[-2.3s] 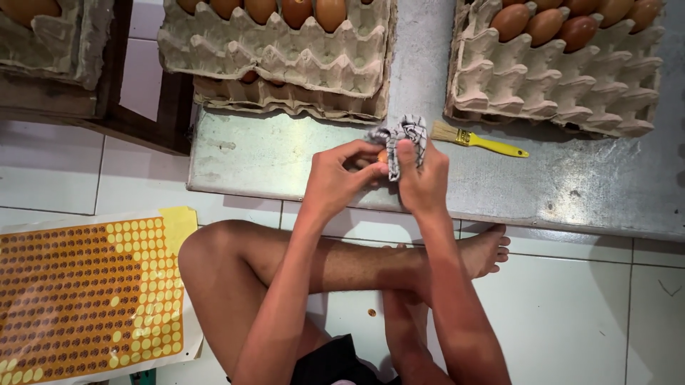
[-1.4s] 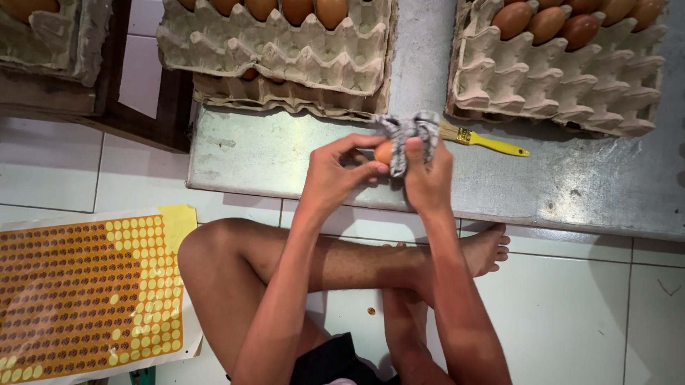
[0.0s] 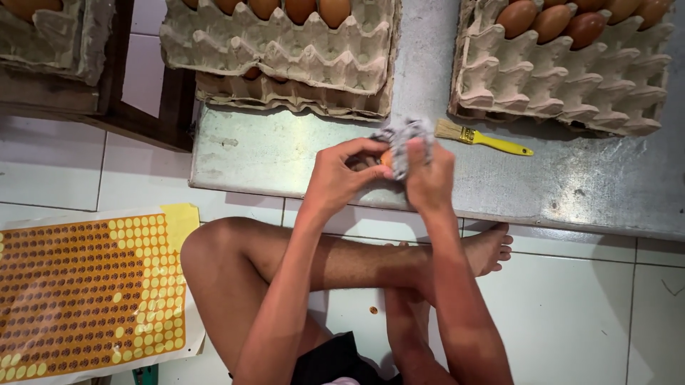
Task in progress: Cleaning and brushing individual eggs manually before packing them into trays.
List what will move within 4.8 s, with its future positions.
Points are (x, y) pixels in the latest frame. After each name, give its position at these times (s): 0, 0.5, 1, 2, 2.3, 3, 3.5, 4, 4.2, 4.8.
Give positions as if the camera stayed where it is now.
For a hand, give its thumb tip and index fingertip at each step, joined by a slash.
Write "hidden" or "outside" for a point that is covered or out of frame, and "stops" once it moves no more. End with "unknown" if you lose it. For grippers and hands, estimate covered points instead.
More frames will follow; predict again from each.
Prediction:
checkered cloth: (406, 142) (407, 142) (420, 141) (426, 140) (421, 136) (416, 133) (418, 137) (416, 134) (408, 139) (417, 139)
left hand: (395, 174)/(388, 148) (394, 175)/(388, 150) (393, 176)/(387, 148) (397, 173)/(393, 144) (398, 174)/(394, 146) (394, 165)/(389, 138) (392, 167)/(387, 137) (394, 168)/(389, 140) (394, 172)/(389, 140) (392, 170)/(388, 132)
right hand: (416, 137)/(402, 158) (405, 142)/(400, 154) (431, 135)/(412, 153) (428, 135)/(416, 155) (426, 130)/(416, 157) (419, 125)/(414, 157) (415, 136)/(411, 153) (420, 131)/(415, 158) (410, 139)/(407, 158) (416, 141)/(408, 157)

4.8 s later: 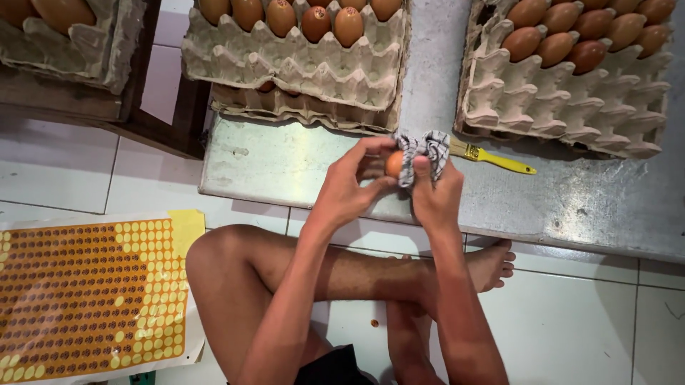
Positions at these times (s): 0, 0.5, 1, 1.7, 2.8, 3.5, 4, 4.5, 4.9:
checkered cloth: (422, 153) (406, 153) (420, 150) (420, 153) (416, 152) (418, 154) (406, 153) (424, 149) (422, 151)
right hand: (420, 155)/(412, 170) (400, 156)/(403, 163) (420, 152)/(411, 169) (415, 151)/(408, 171) (393, 157)/(404, 170) (400, 157)/(408, 170) (399, 156)/(404, 164) (422, 150)/(410, 167) (418, 150)/(412, 170)

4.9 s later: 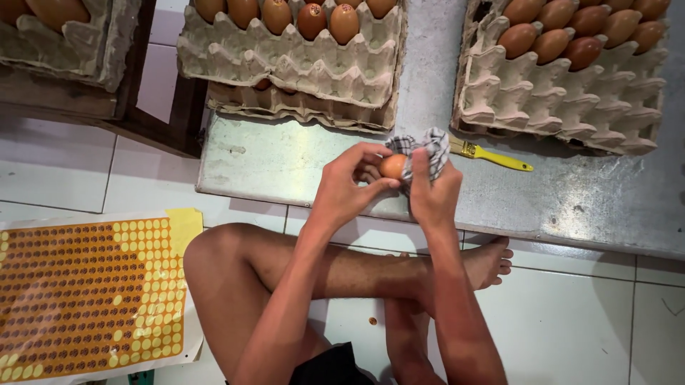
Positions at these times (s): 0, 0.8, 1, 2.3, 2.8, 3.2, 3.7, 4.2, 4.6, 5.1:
checkered cloth: (422, 151) (414, 156) (425, 149) (409, 160) (425, 150) (400, 157) (425, 149) (420, 157) (410, 160) (432, 152)
right hand: (418, 150)/(411, 170) (399, 157)/(406, 169) (431, 146)/(417, 163) (407, 154)/(403, 172) (417, 149)/(412, 164) (381, 160)/(405, 157) (423, 144)/(417, 164) (395, 162)/(411, 165) (398, 160)/(405, 168) (430, 146)/(415, 165)

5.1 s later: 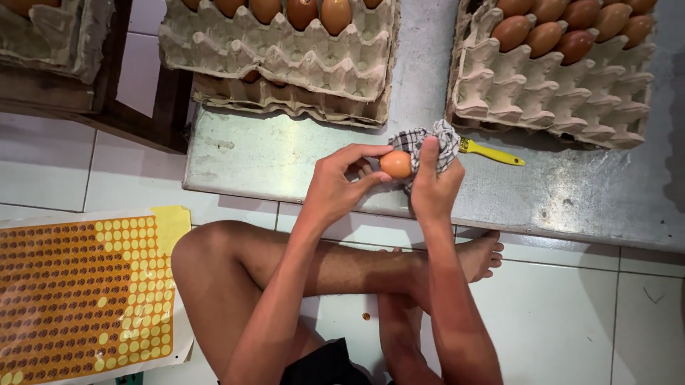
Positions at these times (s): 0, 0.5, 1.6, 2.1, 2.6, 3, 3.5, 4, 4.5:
checkered cloth: (427, 148) (406, 153) (402, 153) (413, 149) (420, 147) (410, 154) (422, 145) (408, 152) (419, 148)
left hand: (392, 179)/(389, 150) (391, 175)/(391, 143) (387, 178)/(387, 142) (392, 182)/(393, 145) (394, 186)/(388, 148) (396, 186)/(377, 156) (396, 185)/(389, 148) (392, 187)/(392, 147) (396, 186)/(389, 141)
right hand: (425, 142)/(410, 161) (393, 154)/(402, 169) (374, 159)/(401, 168) (414, 145)/(405, 165) (427, 146)/(406, 166) (402, 151)/(399, 177) (423, 142)/(406, 163) (384, 156)/(400, 170) (415, 142)/(406, 164)

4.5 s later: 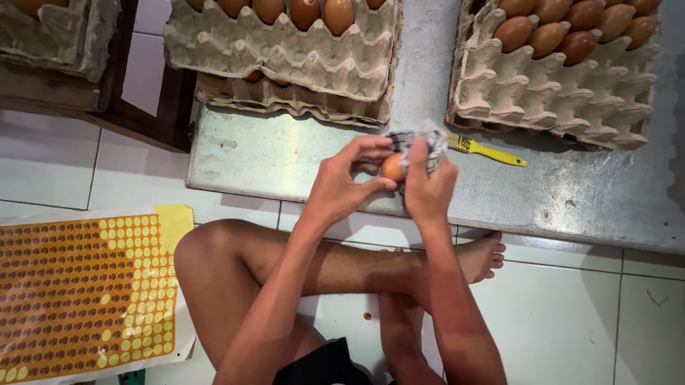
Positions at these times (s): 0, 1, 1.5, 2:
checkered cloth: (421, 148) (423, 145) (405, 155) (427, 147)
left hand: (398, 185)/(391, 141) (393, 184)/(387, 135) (383, 170)/(384, 123) (388, 175)/(383, 122)
right hand: (416, 142)/(408, 164) (404, 145)/(404, 160) (370, 162)/(395, 155) (406, 146)/(408, 155)

